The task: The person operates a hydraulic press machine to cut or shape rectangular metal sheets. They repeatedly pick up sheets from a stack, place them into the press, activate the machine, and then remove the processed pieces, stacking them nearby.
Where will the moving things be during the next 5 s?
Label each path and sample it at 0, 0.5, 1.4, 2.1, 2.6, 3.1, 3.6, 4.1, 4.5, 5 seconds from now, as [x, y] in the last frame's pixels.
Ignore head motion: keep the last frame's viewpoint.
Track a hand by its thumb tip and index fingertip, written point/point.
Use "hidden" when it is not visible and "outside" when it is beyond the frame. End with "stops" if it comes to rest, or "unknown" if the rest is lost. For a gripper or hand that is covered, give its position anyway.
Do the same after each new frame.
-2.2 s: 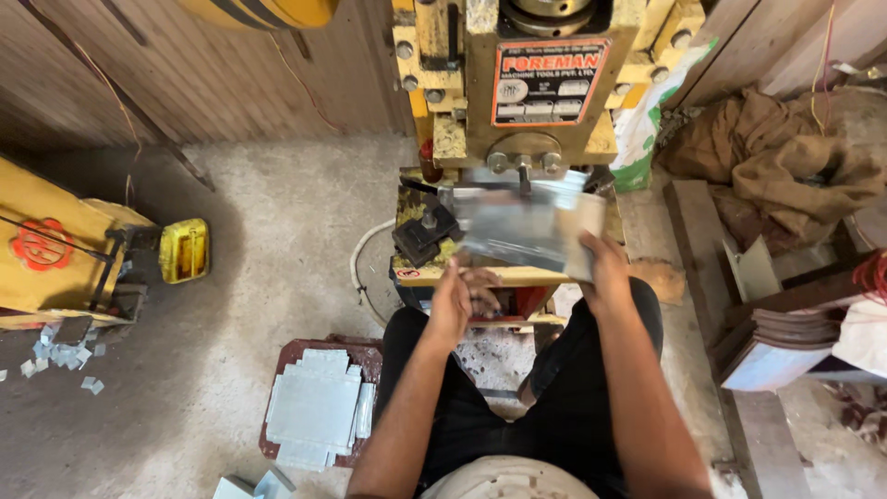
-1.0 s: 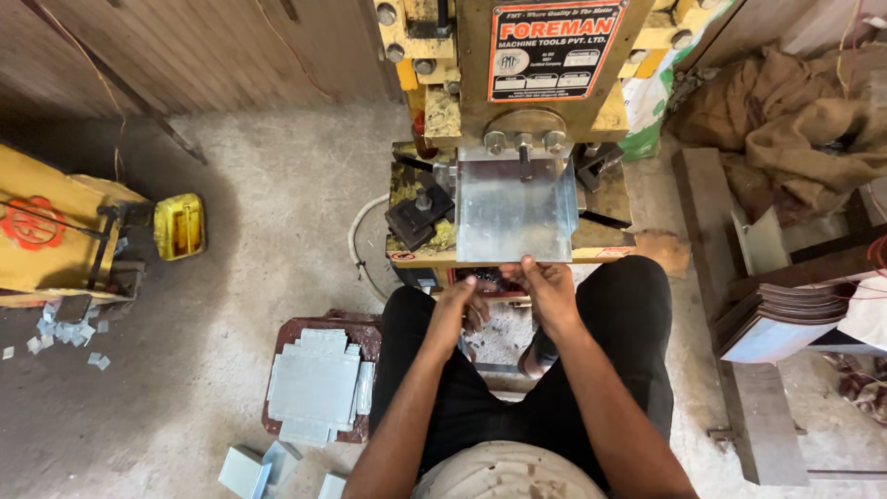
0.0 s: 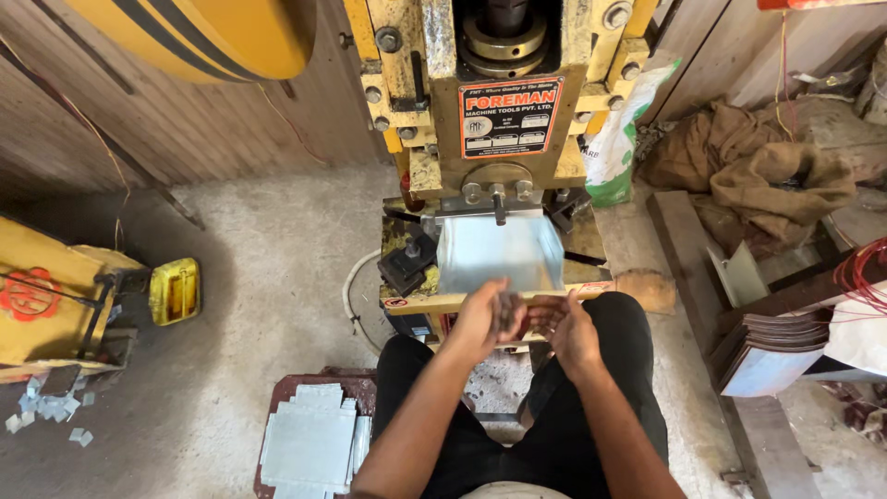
galvanized metal sheet: [499, 254] [501, 263] [501, 243] [502, 248] [532, 294] [396, 403] outside stops
left hand: [504, 283]/[518, 299] [431, 294]/[451, 276] [468, 281]/[444, 258] [479, 287]/[440, 251] [457, 337]/[471, 334] [356, 440]/[367, 457] outside [335, 482]/[284, 454] [333, 486]/[287, 453] outside/[295, 470]
right hand: [575, 290]/[539, 296] [543, 283]/[560, 246] [534, 277]/[553, 244] [530, 273]/[555, 236] [574, 314]/[583, 298] [400, 404]/[391, 372] [412, 382]/[407, 375] [431, 372]/[427, 363] [435, 375]/[432, 367] [433, 377]/[430, 371]

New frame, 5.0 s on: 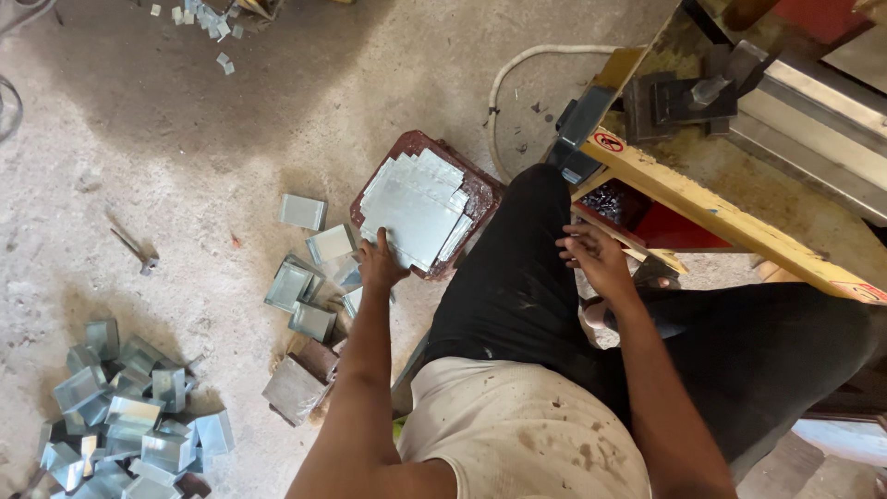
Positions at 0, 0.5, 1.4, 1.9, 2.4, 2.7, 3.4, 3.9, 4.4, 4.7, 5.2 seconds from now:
galvanized metal sheet: [410, 213] [438, 231] [463, 229] [623, 189] [785, 194] [796, 175] [831, 150] [817, 216] [761, 192] [758, 181] [766, 177]
left hand: [410, 276]/[382, 228] [400, 238]/[377, 245] [436, 219]/[435, 212] [548, 156]/[546, 148] [688, 195]/[687, 185] [687, 171]/[696, 160] [680, 131]/[711, 154] [737, 231]/[735, 192] [693, 181]/[694, 175] [677, 189]/[671, 187] [676, 181]/[681, 167]
right hand: [569, 241]/[566, 231] [566, 241]/[561, 232] [562, 247]/[556, 238] [648, 276]/[663, 238] [838, 261]/[827, 237] [848, 260]/[865, 230] outside/[878, 223] [727, 337]/[691, 315] [798, 283]/[782, 265] [796, 266]/[779, 257] [814, 260]/[771, 250]

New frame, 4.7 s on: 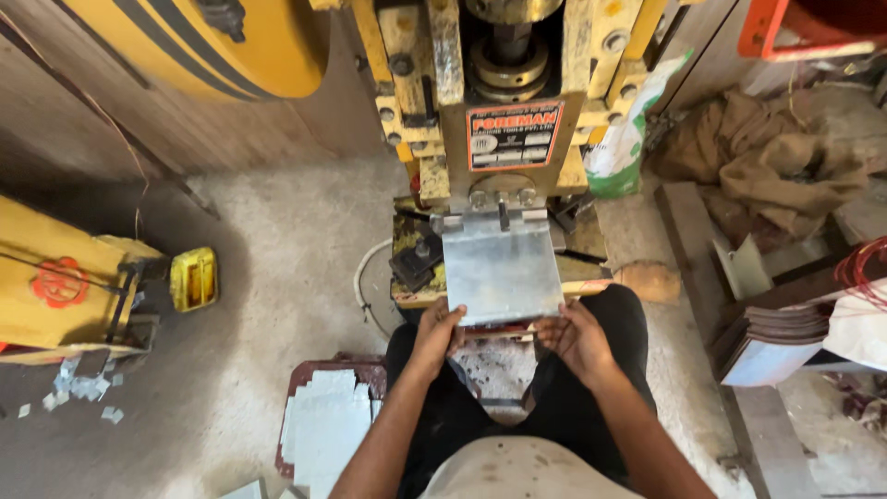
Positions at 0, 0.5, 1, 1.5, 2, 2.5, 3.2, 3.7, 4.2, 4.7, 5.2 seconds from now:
galvanized metal sheet: [502, 274] [504, 270] [507, 270] [505, 263] [503, 269] [498, 266] [509, 246] [529, 314] [502, 258] [503, 248] [502, 243]
left hand: [462, 308]/[464, 306] [455, 305]/[459, 292] [432, 296]/[465, 294] [448, 295]/[481, 302] [469, 306]/[466, 295] [465, 301]/[461, 286] [519, 306]/[519, 309] [471, 314]/[485, 315] [471, 303]/[445, 274] [467, 288]/[449, 267] [460, 280]/[440, 274]
right hand: [563, 307]/[554, 307] [571, 296]/[549, 305] [584, 284]/[550, 295] [561, 269]/[556, 265] [526, 315]/[513, 320] [522, 308]/[511, 315] [544, 303]/[533, 304] [594, 288]/[562, 274] [527, 295]/[557, 257] [535, 283]/[556, 254] [535, 278]/[563, 247]

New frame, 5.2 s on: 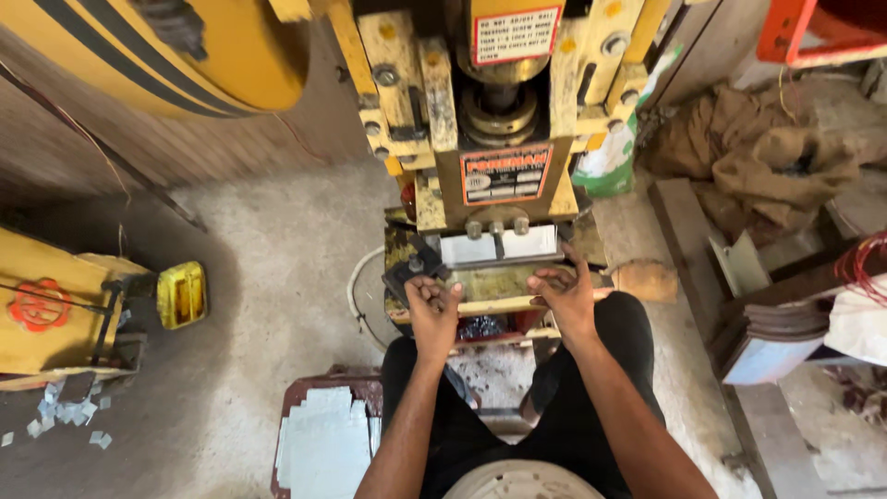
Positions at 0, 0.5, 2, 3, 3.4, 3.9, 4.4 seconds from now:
galvanized metal sheet: [499, 247] [511, 296] outside stops
galvanized metal sheet: [323, 445] [323, 445] [306, 459] [469, 295] [484, 282] [488, 276] [490, 277]
left hand: [457, 286]/[436, 280] [450, 331]/[462, 326] [279, 484]/[282, 491] [441, 346]/[451, 338] [435, 316]/[445, 315] [428, 307]/[445, 311] [404, 301]/[439, 291]
right hand: [533, 282]/[561, 249] [564, 289]/[563, 283] [449, 372]/[442, 369] [511, 349]/[509, 328] [546, 305]/[540, 284] [554, 293]/[547, 275] [563, 261]/[543, 261]

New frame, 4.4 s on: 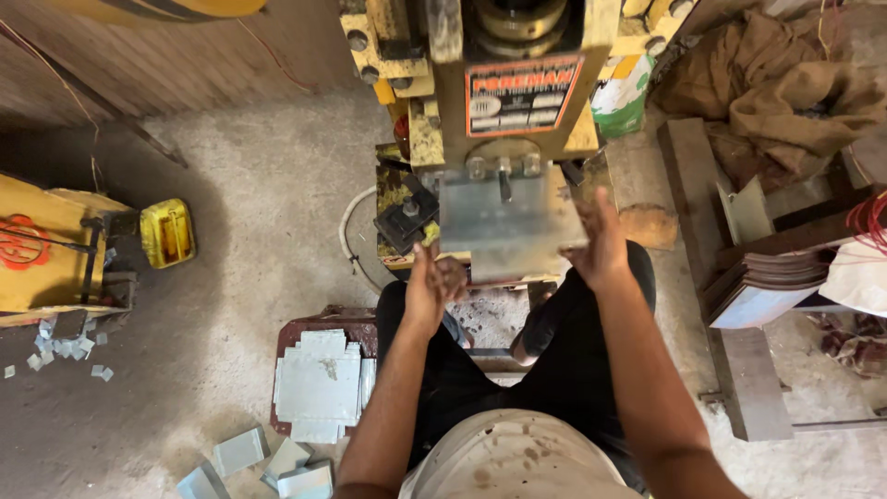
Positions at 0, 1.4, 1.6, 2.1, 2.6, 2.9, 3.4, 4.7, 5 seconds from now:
galvanized metal sheet: [507, 222] [502, 218] [505, 212] [511, 202] [536, 209] [500, 209] [501, 207] [521, 220] [508, 197]
left hand: [414, 246]/[449, 235] [444, 252]/[453, 238] [431, 242]/[458, 249] [416, 245]/[452, 238] [474, 262]/[482, 244] [462, 257]/[462, 243] [470, 269]/[480, 266] [433, 248]/[464, 235] [474, 246]/[447, 215]
right hand: [588, 205]/[564, 204] [589, 240]/[567, 233] [598, 237]/[568, 233] [608, 207]/[575, 210] [566, 253]/[565, 241] [526, 265]/[520, 266] [525, 254]/[520, 257] [566, 233]/[577, 207] [533, 239]/[566, 190]

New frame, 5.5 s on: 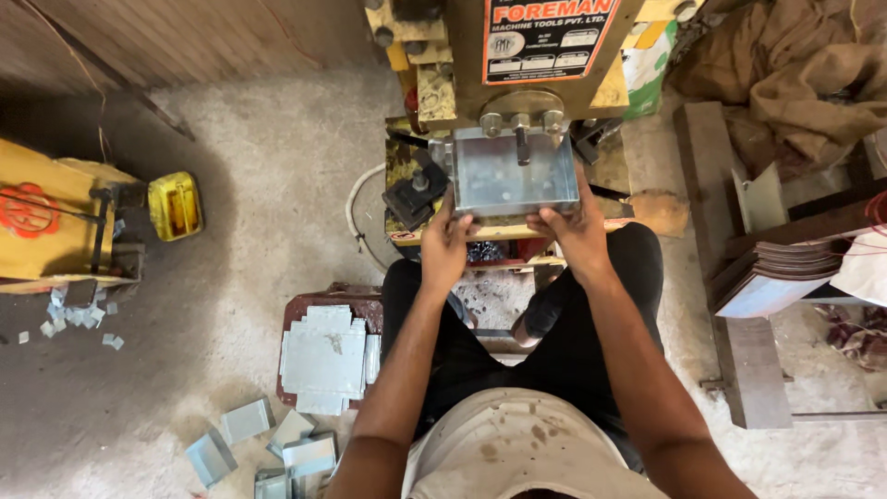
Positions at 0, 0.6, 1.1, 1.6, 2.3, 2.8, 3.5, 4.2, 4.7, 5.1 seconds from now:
galvanized metal sheet: [514, 173] [519, 170] [519, 173] [450, 285] [265, 388] stops
galvanized metal sheet: [323, 359] [323, 359] [323, 359] [323, 359] [323, 359] [314, 367] [384, 262] [517, 211] [509, 204] [509, 206]
left hand: [467, 221]/[451, 189] [469, 211]/[444, 185] [466, 229]/[452, 203] [404, 306]/[400, 308] [329, 426]/[327, 434] [298, 400]/[312, 405] [333, 311]/[328, 301] [457, 250]/[464, 251] [449, 244]/[461, 233] [428, 234]/[459, 234]
right hand: [544, 214]/[573, 166] [547, 204]/[576, 161] [580, 202]/[570, 187] [478, 307]/[478, 273] [442, 323]/[432, 314] [470, 314]/[460, 305] [460, 331]/[443, 312] [578, 238]/[581, 217] [577, 229]/[575, 208] [593, 219]/[572, 211]

